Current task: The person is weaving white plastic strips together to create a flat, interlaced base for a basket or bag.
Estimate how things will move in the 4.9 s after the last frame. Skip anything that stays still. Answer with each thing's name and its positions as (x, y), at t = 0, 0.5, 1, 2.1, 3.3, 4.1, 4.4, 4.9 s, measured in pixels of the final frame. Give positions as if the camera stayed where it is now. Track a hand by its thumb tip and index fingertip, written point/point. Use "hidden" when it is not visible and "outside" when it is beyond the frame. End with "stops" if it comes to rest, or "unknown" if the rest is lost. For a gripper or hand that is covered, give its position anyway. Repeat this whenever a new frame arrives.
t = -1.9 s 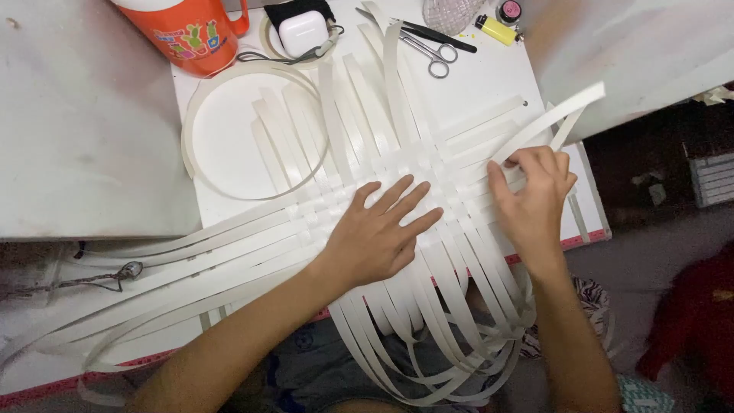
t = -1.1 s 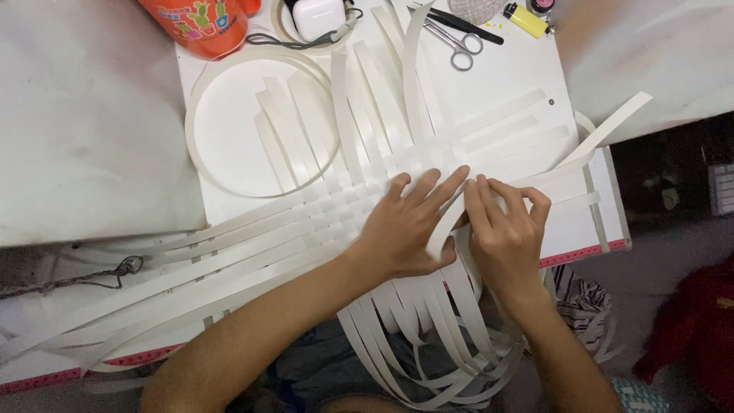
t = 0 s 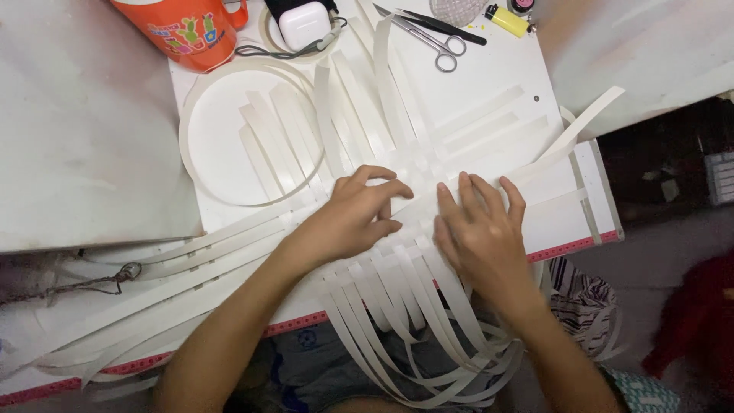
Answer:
short white plastic strip: (415, 206) (398, 211) (508, 198) (450, 188) (427, 195) (415, 201) (407, 199) (400, 212)
left hand: (395, 226)/(409, 205) (390, 190)/(414, 167) (402, 207)/(420, 197) (403, 209)/(414, 200) (414, 201)/(405, 199) (411, 210)/(399, 216) (388, 206)/(373, 220) (365, 242)/(342, 258)
right hand: (438, 217)/(436, 192) (402, 197)/(408, 201) (517, 236)/(502, 219) (447, 188)/(449, 191) (451, 181)/(428, 175) (433, 199)/(448, 173) (432, 225)/(439, 189) (436, 224)/(435, 189)

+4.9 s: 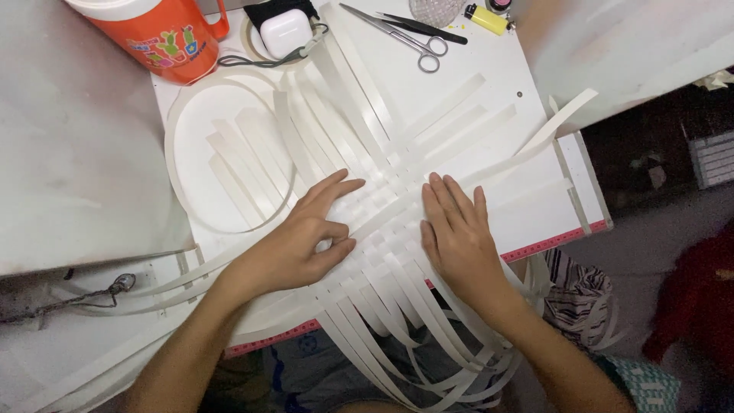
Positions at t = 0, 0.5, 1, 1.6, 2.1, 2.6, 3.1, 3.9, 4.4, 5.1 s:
woven white plastic strip base: (374, 218) (372, 220) (371, 222) (371, 222) (375, 219) (374, 214) (381, 211) (377, 213) (377, 210) (379, 233)
left hand: (355, 245)/(333, 262) (348, 249)/(331, 266) (357, 252)/(340, 247) (359, 241)/(346, 248) (358, 237)/(364, 213) (367, 251)/(398, 228) (349, 232)/(386, 218) (392, 276)/(398, 232) (378, 255)/(396, 227) (375, 278)/(402, 260)
right hand: (425, 223)/(422, 188) (429, 222)/(424, 184) (431, 226)/(423, 186) (432, 227)/(420, 188) (445, 224)/(433, 187) (517, 248)/(514, 231) (439, 292)/(425, 285) (426, 275)/(401, 264) (423, 270)/(400, 252) (501, 249)/(509, 236)

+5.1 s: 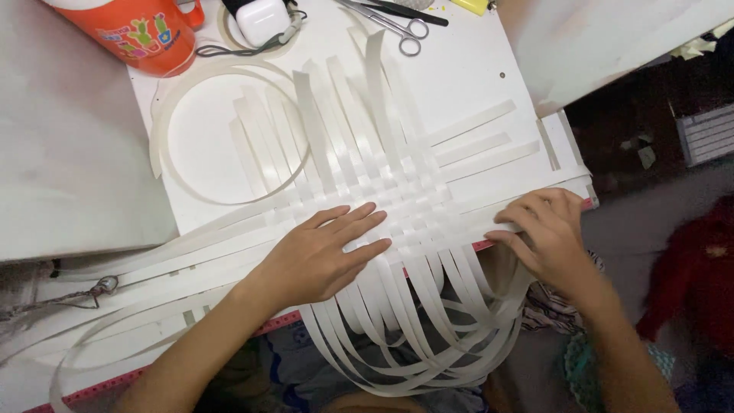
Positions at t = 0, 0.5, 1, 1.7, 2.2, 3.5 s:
long white plastic strip: hidden hidden (418, 296) (438, 314) (452, 269) (363, 278)
left hand: (363, 263)/(388, 244) (361, 260)/(389, 251) (365, 251)/(387, 235) (370, 248)/(387, 239) (353, 243)/(384, 244) (362, 240)/(376, 226)
right hand: (488, 231)/(496, 217) (483, 201)/(500, 207) (413, 286)/(402, 283) (412, 277)/(400, 272) (391, 238)/(390, 243) (376, 219)/(380, 220)

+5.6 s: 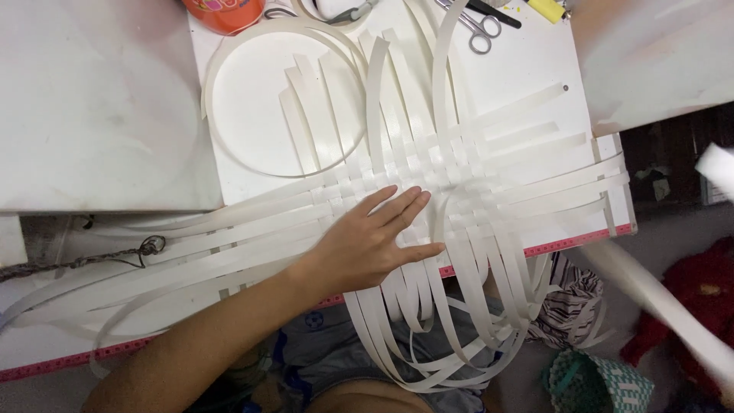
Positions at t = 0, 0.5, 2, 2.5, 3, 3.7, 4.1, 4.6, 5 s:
long white plastic strip: (648, 293) (484, 318) (650, 222) (644, 249) (629, 316) (471, 322) stops
left hand: (400, 239)/(447, 245) (414, 252)/(441, 252) (406, 254)/(439, 253) (408, 255)/(439, 255) (404, 249)/(434, 246) (402, 236)/(419, 234) (405, 238)/(421, 234) stops
right hand: (577, 380)/(561, 391) (468, 310)/(468, 338) (672, 347)/(661, 337) unknown

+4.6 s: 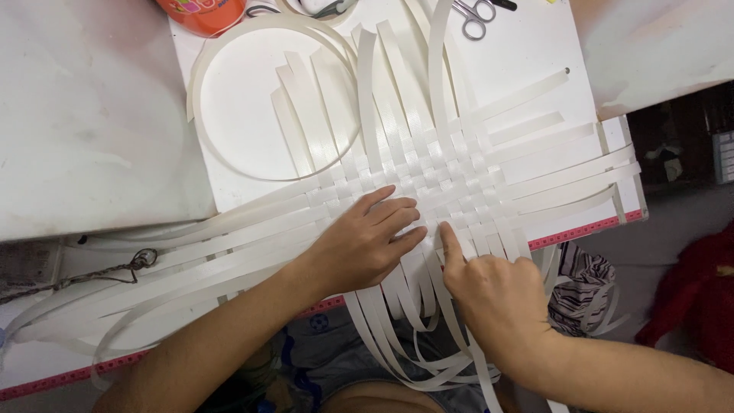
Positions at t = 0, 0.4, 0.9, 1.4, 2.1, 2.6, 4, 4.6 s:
long white plastic strip: (470, 338) (470, 338) (470, 338) (470, 338) (451, 330) (456, 309) hidden (409, 136)
left hand: (409, 235)/(420, 232) (407, 235)/(418, 231) (386, 237)/(406, 220) (388, 231)/(416, 208) (384, 219)/(403, 212) (379, 217)/(400, 210) (402, 253)/(424, 232) (402, 248)/(428, 234)
right hand: (494, 273)/(445, 228) (482, 273)/(437, 228) (470, 258)/(428, 221) (461, 251)/(437, 201) (463, 262)/(462, 266) (421, 226)/(433, 208) unknown

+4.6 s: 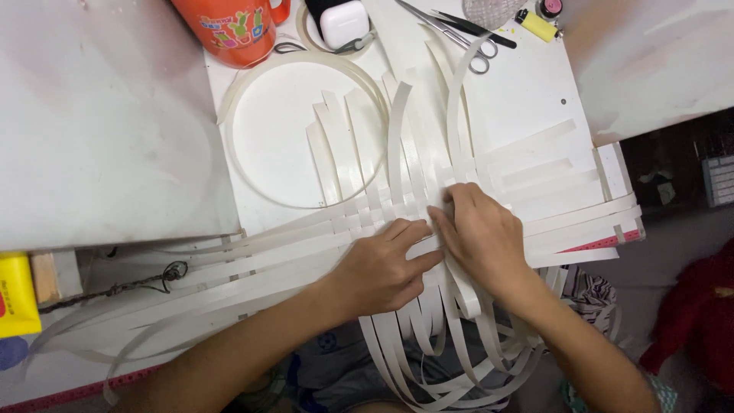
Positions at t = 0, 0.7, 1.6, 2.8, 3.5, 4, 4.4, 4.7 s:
long white plastic strip: (424, 161) (422, 121) (428, 166) (438, 143) stops
left hand: (417, 266)/(441, 253) (419, 284)/(452, 267) (414, 289)/(456, 272) (412, 293)/(427, 280) (416, 324)/(428, 293) (416, 322)/(424, 289) (408, 324)/(425, 308) (400, 329)/(414, 318)
right hand: (431, 212)/(451, 200) (423, 111)/(430, 120) (418, 174)/(434, 182) (499, 257)/(506, 210) (490, 246)/(516, 200) (535, 265)/(554, 251) (544, 250)/(568, 232) (550, 233)/(552, 238)

